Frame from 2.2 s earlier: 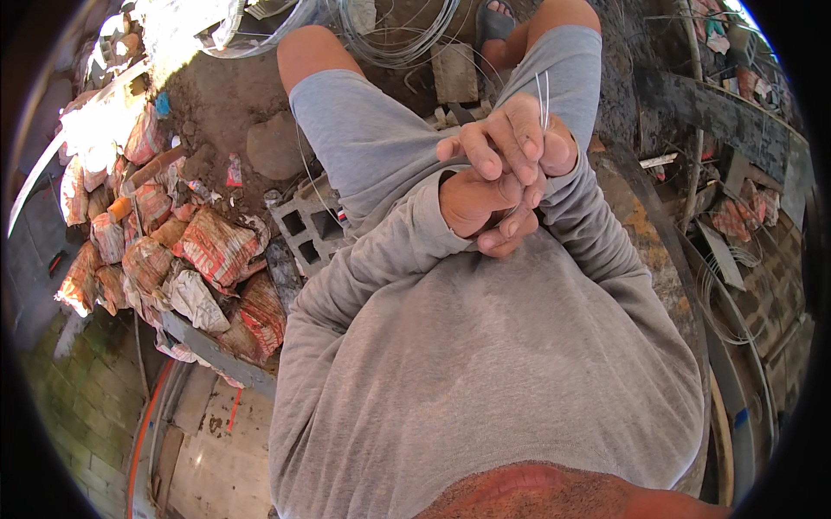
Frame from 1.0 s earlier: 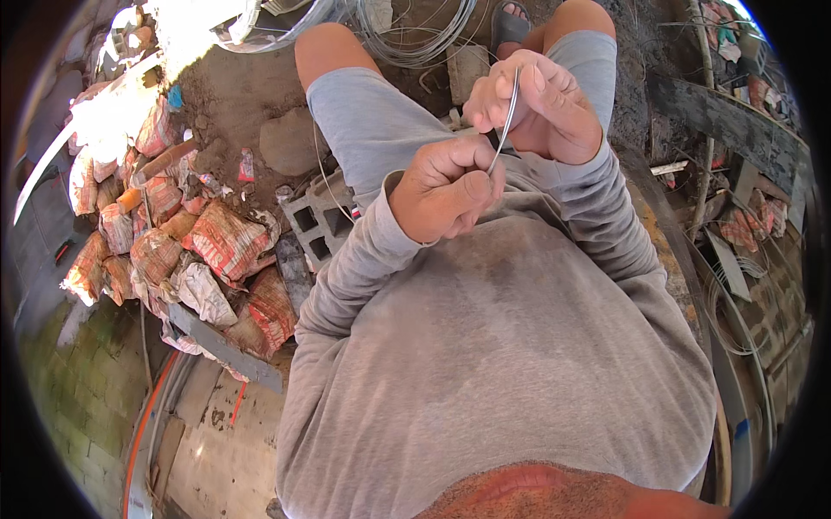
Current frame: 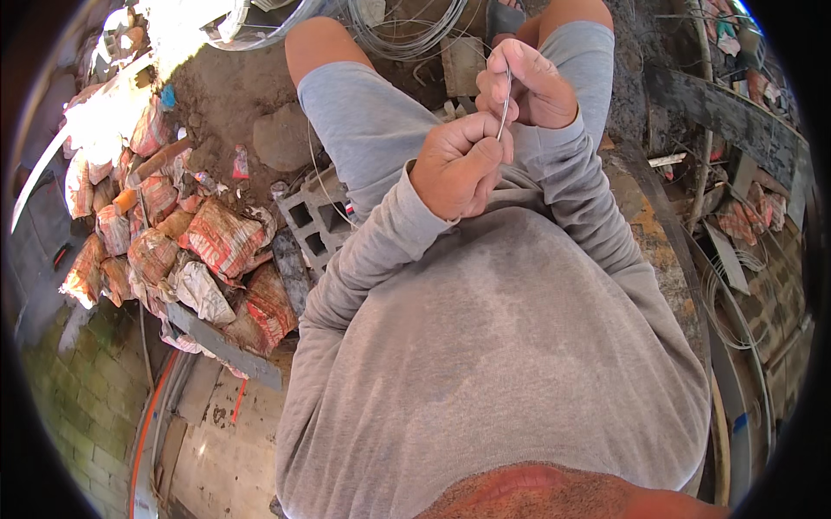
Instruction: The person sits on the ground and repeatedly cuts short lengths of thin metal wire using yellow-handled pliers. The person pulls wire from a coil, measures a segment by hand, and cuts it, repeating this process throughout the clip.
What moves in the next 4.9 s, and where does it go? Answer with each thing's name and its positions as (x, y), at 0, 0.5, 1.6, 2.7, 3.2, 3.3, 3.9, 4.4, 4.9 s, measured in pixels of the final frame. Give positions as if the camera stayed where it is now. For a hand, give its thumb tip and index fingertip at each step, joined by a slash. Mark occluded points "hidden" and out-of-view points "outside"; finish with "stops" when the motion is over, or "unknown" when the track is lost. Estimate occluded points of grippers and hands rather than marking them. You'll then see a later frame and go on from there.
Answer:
length of thin metal wire: (501, 127) (531, 156) (579, 90) (660, 171) (645, 169) (648, 168) (643, 124) (696, 123) (698, 48)
length of thin metal wire: (500, 132) (518, 173) (363, 117) (537, 131) (506, 143) (490, 140) (595, 40) (590, 39) (429, 13)
left hand: (499, 137)/(506, 156) (519, 179)/(512, 201) (469, 132)/(460, 126) (530, 58)/(523, 22) (465, 12)/outside (427, 5)/outside outside outside (374, 4)/outside
right hand: (518, 48)/(498, 64) (579, 31)/(571, 51) (623, 56)/(607, 37) (664, 133)/(657, 120) (656, 134)/(647, 123) (657, 134)/(648, 123) (648, 137)/(643, 136) (689, 124)/(688, 123) (685, 116)/(674, 113)

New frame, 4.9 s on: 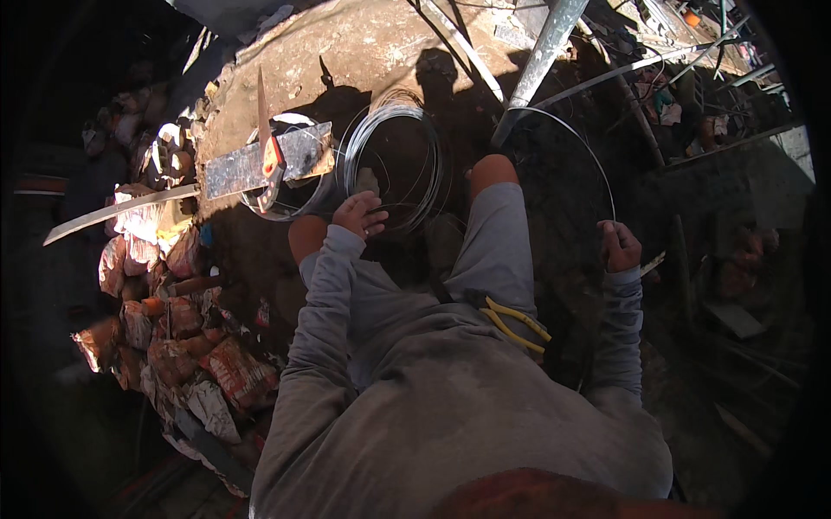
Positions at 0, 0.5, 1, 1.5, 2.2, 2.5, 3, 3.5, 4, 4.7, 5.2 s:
length of thin metal wire: (597, 158) (623, 180) (596, 178) hidden hidden hidden hidden (411, 207) stops
length of thin metal wire: (403, 204) (330, 236) (351, 216) (346, 224) hidden hidden hidden hidden hidden hidden hidden
coil of silver wire: (392, 169) (392, 169) (392, 169) (392, 169) (392, 169) (392, 169) (378, 170) (388, 157) (414, 89) (408, 108) (373, 115)
hand saw with red and black handle: (269, 145) (269, 145) (269, 145) (269, 145) (268, 190) (268, 187) (262, 181) (254, 173) (252, 176) (271, 189) (271, 189)
left hand: (364, 199)/(369, 193) (286, 261)/(288, 252) (324, 220)/(316, 221) (312, 218)/(313, 222) (250, 186)/(258, 189) (253, 182)/(265, 181) (241, 187)/(255, 194) (247, 187)/(253, 189) (243, 201)/(250, 203) (265, 201)/(241, 201) (334, 300)/(332, 296)
right hand: (608, 224)/(600, 226) (613, 214)/(610, 211) (591, 207)/(588, 205) (546, 223)/(548, 217) (376, 157)/(392, 162) (348, 154)/(360, 154) (336, 170)/(349, 164) (386, 119)/(388, 128) (411, 61)/(412, 63) (399, 83)/(406, 77) (418, 146)/(425, 133)

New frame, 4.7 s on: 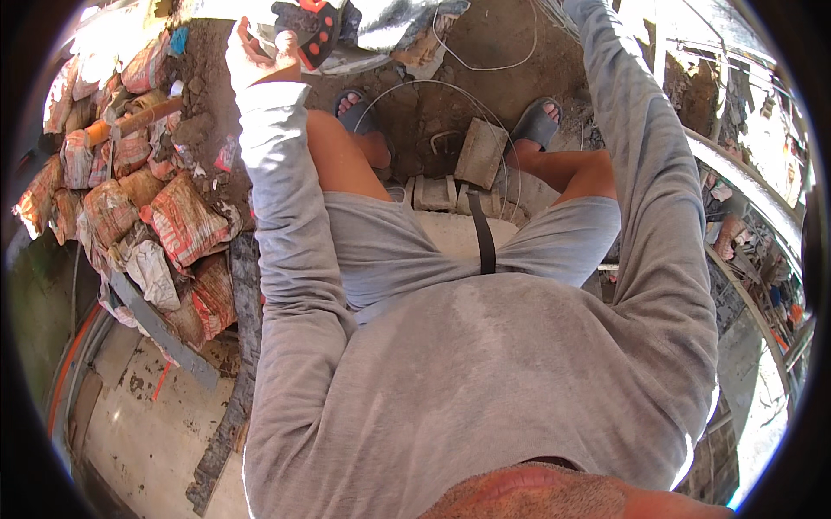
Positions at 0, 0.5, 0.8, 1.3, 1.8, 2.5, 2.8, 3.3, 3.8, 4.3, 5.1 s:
length of thin metal wire: (467, 95) (467, 95) (467, 95) (467, 95) (457, 125) (525, 225) (494, 195) (501, 227) (566, 234) (563, 227) (577, 206)
length of thin metal wire: hidden hidden hidden hidden (285, 99) (531, 286) (494, 250) (495, 280) (565, 303) (567, 299) (593, 240)
coil of silver wire: (558, 13) (574, 4) stops
left hand: (285, 33)/(243, 23) (326, 170)/(324, 160) (339, 181)/(337, 175) (335, 181)/(334, 179) (270, 117)/(273, 120) (453, 340)/(454, 342) (333, 266)/(336, 263) (404, 306)/(411, 305) (517, 334)/(525, 329) (514, 341)/(518, 330) (464, 322)/(461, 327)
right hand: outside (535, 56)/(549, 46) (496, 20)/(502, 9) (501, 73)/(502, 54) (469, 137)/(476, 116) (631, 150)/(615, 126) (677, 196)/(662, 179) (618, 228)/(610, 198) (577, 303)/(572, 267) (580, 304)/(569, 271) (563, 269)/(569, 256)

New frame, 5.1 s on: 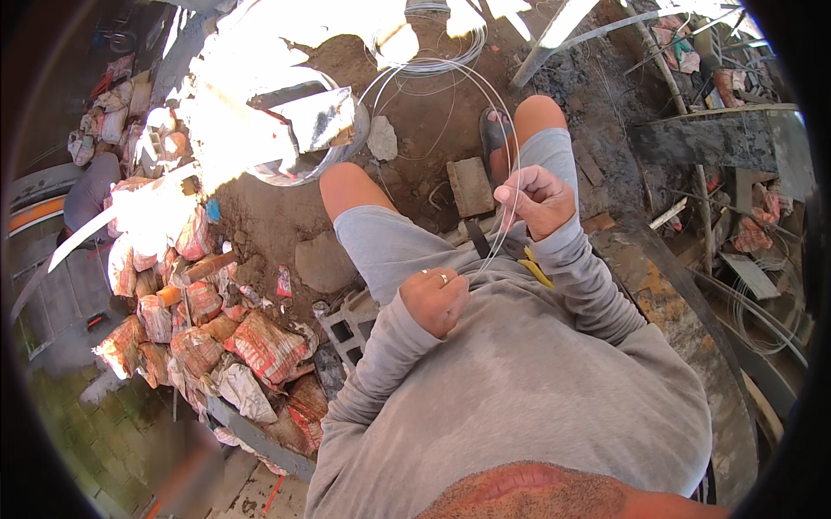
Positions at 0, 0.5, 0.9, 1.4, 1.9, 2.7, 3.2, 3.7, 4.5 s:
length of thin metal wire: (515, 156) (523, 149) (507, 168) (506, 178) (479, 169) (507, 129) (500, 174) (496, 213) (498, 243)
length of thin metal wire: (508, 156) (511, 148) (501, 175) (492, 169) (470, 181) (504, 141) (481, 178) (492, 219) (492, 245)
left hand: (461, 291)/(455, 293) (444, 280)/(445, 274) (459, 245)/(458, 236) (448, 232)/(452, 225) (432, 241)/(436, 231) (473, 274)/(472, 277) (439, 269)/(442, 267) (438, 300)/(438, 295) (428, 301)/(428, 300)
right hand: (503, 194)/(505, 183) (501, 207)/(501, 190) (480, 200)/(487, 187) (493, 176)/(484, 180) (482, 181)/(476, 174) (513, 126)/(483, 120) (488, 174)/(484, 166) (486, 180)/(486, 169) (501, 211)/(508, 214)

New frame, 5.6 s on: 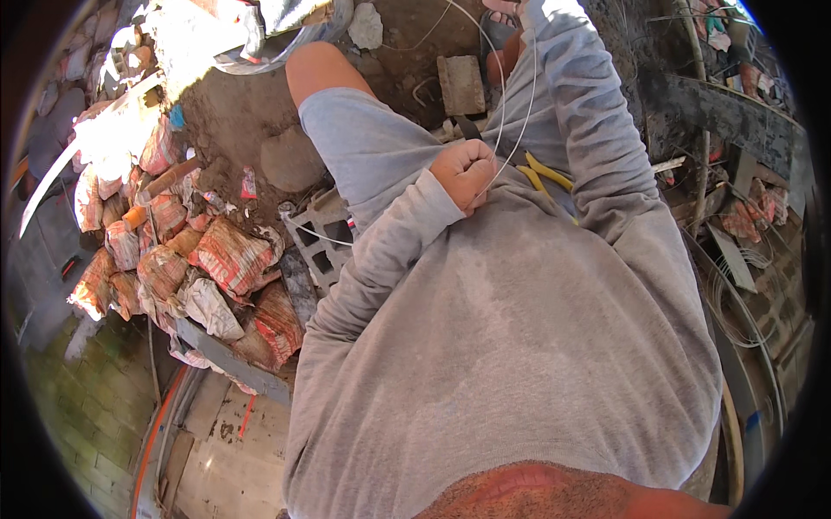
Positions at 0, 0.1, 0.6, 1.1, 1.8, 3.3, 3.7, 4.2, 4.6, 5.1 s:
length of thin metal wire: (509, 156) (509, 153) (497, 124) (484, 153) (501, 139) (500, 122) (466, 123) (471, 129) (438, 177) (423, 133)
length of thin metal wire: (499, 140) (480, 135) (472, 116) (465, 149) (492, 138) (471, 123) (461, 126) (461, 125) (430, 161) (421, 128)
left hand: (491, 163)/(493, 172) (483, 162)/(483, 164) (446, 160)/(473, 141) (421, 186)/(430, 149) (181, 216)/(199, 162) (480, 134)/(473, 106) (457, 132)/(463, 112) (438, 146)/(441, 125) (403, 54)/(431, 36) (431, 76)/(408, 41)
right hand: outside outside outside/(505, 6) (499, 86)/(492, 59) (569, 32)/(561, 28) (500, 78)/(500, 69) (480, 86)/(478, 84) (474, 104)/(461, 96) (438, 146)/(421, 144) (438, 172)/(431, 163)

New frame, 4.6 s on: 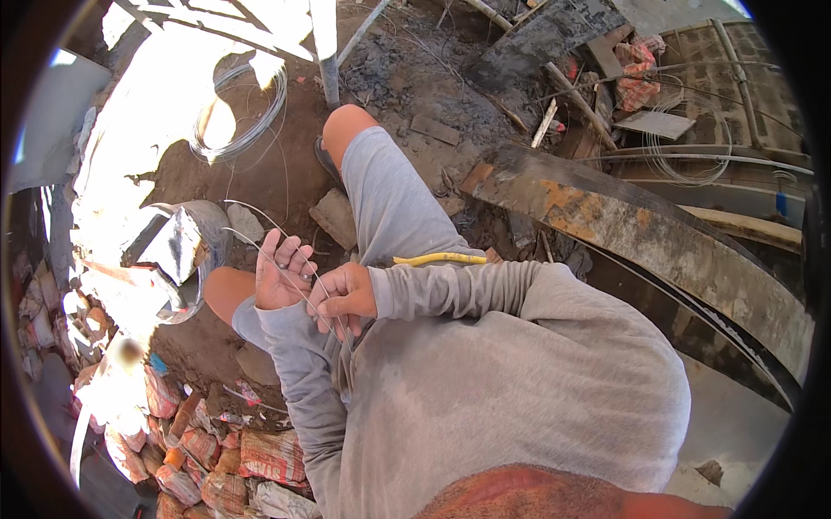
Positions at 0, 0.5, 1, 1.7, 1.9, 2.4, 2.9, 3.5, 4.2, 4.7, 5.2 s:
length of thin metal wire: (343, 331) (315, 306) (323, 282) (348, 273) (337, 285) (343, 278) (347, 303) (332, 292) (340, 290) (327, 331) (308, 397)
length of thin metal wire: (330, 324) (311, 304) (321, 286) (338, 281) (333, 285) (330, 282) (340, 301) (331, 292) (338, 290) (324, 330) (305, 395)
left hand: (263, 262)/(273, 230) (290, 263)/(263, 244) (317, 288)/(305, 259) (345, 291)/(320, 269) (343, 298)/(329, 273) (344, 307)/(335, 281) (323, 290)/(342, 284) (335, 298)/(336, 308) (344, 308)/(342, 318) (287, 481)/(296, 473) (357, 396)/(377, 401)
right hand: (326, 312)/(317, 316) (339, 328)/(335, 321) (317, 258)/(314, 254) (329, 249)/(319, 247) (326, 254)/(320, 248) (326, 247)/(314, 242) (330, 274)/(314, 277) (322, 264)/(310, 261) (325, 253)/(330, 262) (253, 478)/(257, 473) (350, 379)/(354, 387)

